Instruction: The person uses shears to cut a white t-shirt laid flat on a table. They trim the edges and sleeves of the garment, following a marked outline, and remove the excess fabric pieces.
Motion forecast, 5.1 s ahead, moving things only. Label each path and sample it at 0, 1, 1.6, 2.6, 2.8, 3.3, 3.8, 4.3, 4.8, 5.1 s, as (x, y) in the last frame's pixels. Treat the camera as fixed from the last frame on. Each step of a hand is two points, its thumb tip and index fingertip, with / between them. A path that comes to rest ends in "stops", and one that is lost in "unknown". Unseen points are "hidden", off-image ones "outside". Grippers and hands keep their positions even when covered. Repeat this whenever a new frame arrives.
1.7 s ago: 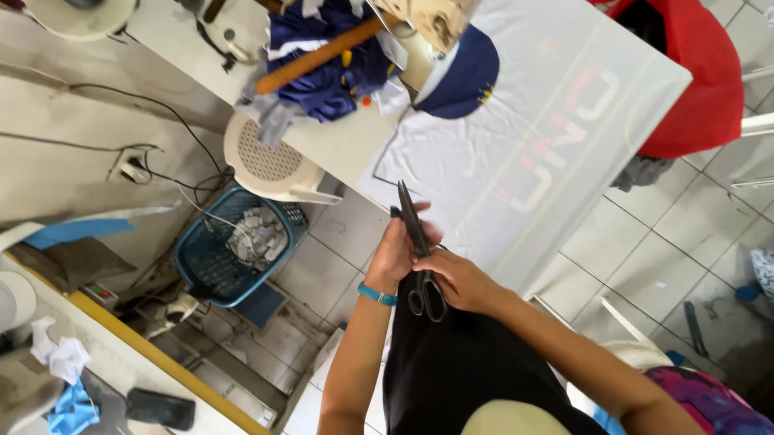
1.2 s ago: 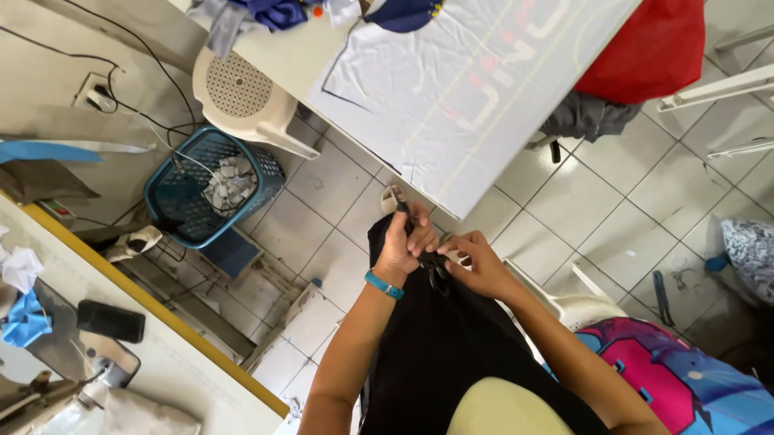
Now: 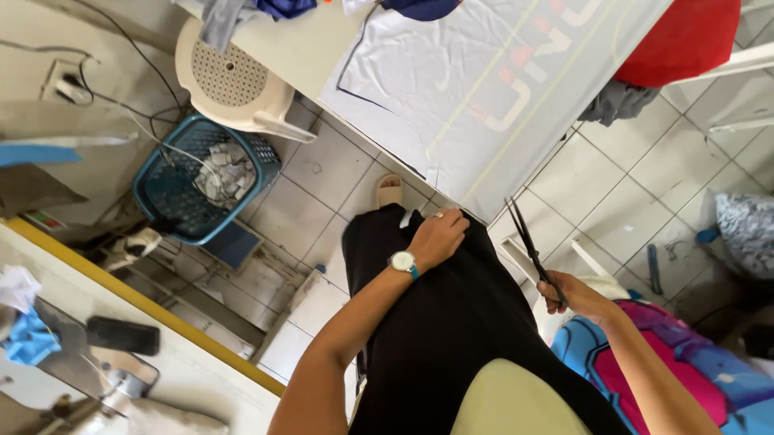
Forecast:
large black shears: (533, 254) (528, 234) (516, 227) (494, 210) (492, 211) (477, 199) (463, 188) (455, 182) (439, 171) (430, 159)
white fabric strip with navy edge: hidden hidden hidden (460, 190) (460, 190) (463, 184) (454, 174) (451, 170) (442, 164) (437, 161)
left hand: (462, 232)/(463, 228) (491, 222)/(490, 221) (489, 224)/(489, 225) (485, 228)/(483, 230) (486, 229)/(483, 224) (453, 211)/(443, 192) stops
right hand: (533, 284)/(542, 297) (537, 263)/(555, 262) (527, 260)/(550, 258) (503, 239)/(524, 237) (502, 240)/(523, 238) (485, 227)/(506, 228) (473, 213)/(495, 217) (464, 207)/(488, 212) (446, 196)/(473, 200) (439, 184)/(465, 184)

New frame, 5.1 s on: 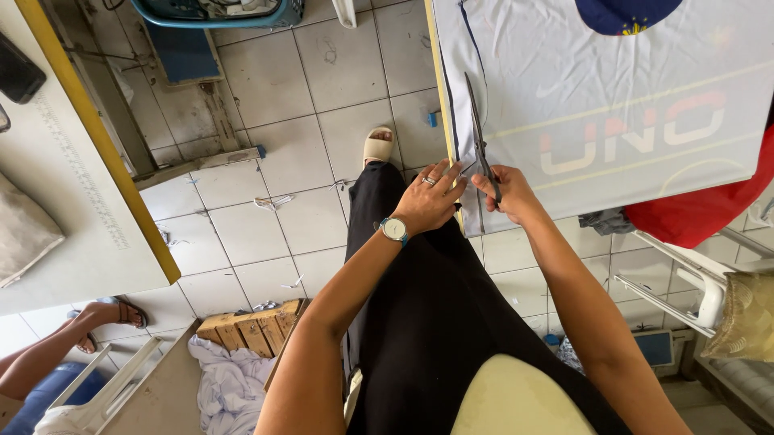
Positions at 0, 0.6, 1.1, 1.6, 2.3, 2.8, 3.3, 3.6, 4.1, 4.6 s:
large black shears: (481, 145) (479, 123) (477, 97) (474, 70) (480, 59) (477, 231) (481, 238) (472, 225) (459, 221) (456, 218)
white fabric strip with navy edge: (463, 147) (463, 139) (464, 130) (466, 128) (428, 133) (391, 96) stops
left hand: (454, 200)/(468, 181) (453, 198)/(467, 180) (452, 198)/(466, 181) (450, 195)/(464, 181) (410, 184)/(405, 180) (461, 138)/(472, 132) (492, 133)/(488, 128) (496, 131)/(494, 125) (485, 136)/(479, 132) (498, 135)/(488, 128)
right hand: (470, 172)/(488, 190) (467, 148)/(485, 169) (466, 124)/(487, 145) (467, 94)/(481, 121) (466, 101)/(482, 122) (463, 257)/(463, 272) (463, 264)/(465, 277) (456, 253)/(455, 267) (440, 245)/(437, 263) (436, 243)/(432, 259)

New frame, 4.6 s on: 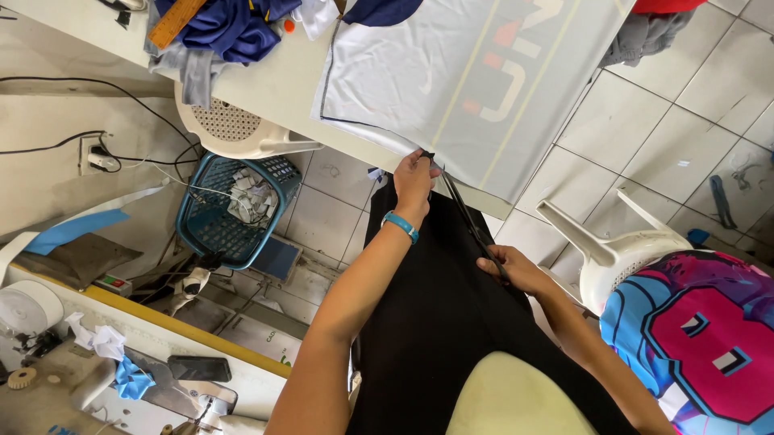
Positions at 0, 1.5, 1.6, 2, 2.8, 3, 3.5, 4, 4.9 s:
large black shears: (474, 227) (459, 205) (457, 201) (461, 203) (475, 220) (470, 214) (459, 201) (463, 201) (462, 164)
left hand: (427, 159)/(422, 154) (431, 168)/(432, 166) (431, 168)/(432, 166) (421, 161)/(424, 158) (433, 162)/(432, 160) stops
right hand: (475, 261)/(490, 271) (454, 238)/(468, 248) (452, 234)/(465, 244) (459, 235)/(470, 248) (477, 252)/(490, 260) (469, 247)/(484, 255) (457, 235)/(471, 244) (464, 236)/(483, 241) (471, 195)/(494, 199)

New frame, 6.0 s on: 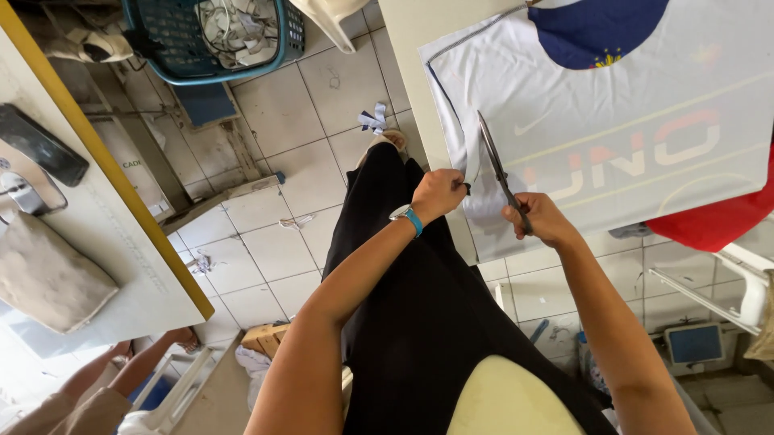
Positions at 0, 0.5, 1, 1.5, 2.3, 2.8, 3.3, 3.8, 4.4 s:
large black shears: (502, 176) (504, 158) (498, 137) (494, 121) (492, 102) (489, 102) (489, 174) (480, 225) (420, 228)
white t-shirt with navy neck panel: (605, 121) (605, 121) (605, 121) (605, 121) (605, 121) (605, 121) (605, 121) (605, 121) (567, 145)
curved white fabric strip: (462, 139) (463, 136) (462, 132) (461, 130) (461, 128) (462, 127) (416, 194) hidden hidden
left hand: (460, 189)/(463, 185) (464, 190)/(464, 184) (465, 190)/(465, 189) (464, 192)/(464, 193) (466, 194)/(466, 194) (468, 194)/(469, 193) (363, 236)/(363, 229) (448, 131)/(455, 105) (420, 86)/(437, 58)
right hand: (497, 205)/(515, 219) (502, 190)/(523, 201) (500, 165)/(521, 180) (496, 150)/(523, 162) (499, 137)/(524, 138) (495, 133)/(521, 137) (485, 223)/(508, 211) (455, 255)/(479, 243) (400, 256)/(426, 244)

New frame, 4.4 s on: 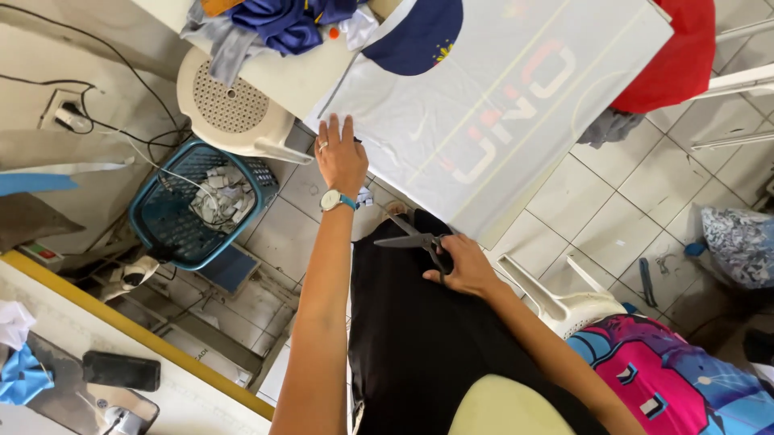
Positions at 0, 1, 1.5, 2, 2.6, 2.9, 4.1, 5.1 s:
large black shears: (427, 242) (682, 118) (713, 78) (703, 67) (697, 63) (697, 61) (677, 47) (673, 28)
white t-shirt with navy neck panel: (490, 103) (499, 67) (491, 71) (495, 71) (486, 80) (486, 80) (486, 80) (477, 88)
left hand: (352, 142)/(350, 116) (525, 169)/(519, 144) (613, 107)/(609, 87) (638, 78)/(630, 55) (636, 78)/(629, 57) (637, 77)/(630, 57) (639, 77)/(631, 58) (454, 157)/(426, 156)
right hand: (426, 274)/(442, 251) (686, 138)/(682, 158) (727, 106)/(730, 117) (719, 92)/(729, 98) (716, 95)/(732, 97) (718, 92)/(734, 95) (695, 70)/(705, 82) (682, 57)/(698, 65)

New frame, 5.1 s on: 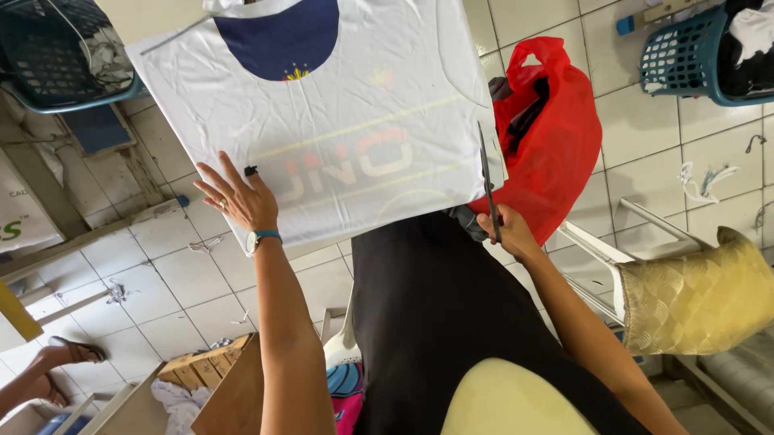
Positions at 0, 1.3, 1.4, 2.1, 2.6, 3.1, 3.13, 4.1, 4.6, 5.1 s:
large black shears: (489, 184) (483, 161) (484, 162) (481, 140) (478, 135) (479, 121) (478, 119) (463, 70) (459, 66) (456, 48)
left hand: (247, 170)/(220, 153) (260, 190)/(230, 173) stops
right hand: (475, 213)/(490, 226) (474, 187)/(487, 204) (474, 189)/(488, 206) (471, 167)/(486, 183) (469, 163)/(489, 178) (470, 149)/(489, 164) (469, 148)/(489, 164) (457, 91)/(472, 118) (450, 90)/(472, 113) (449, 73)/(471, 94)

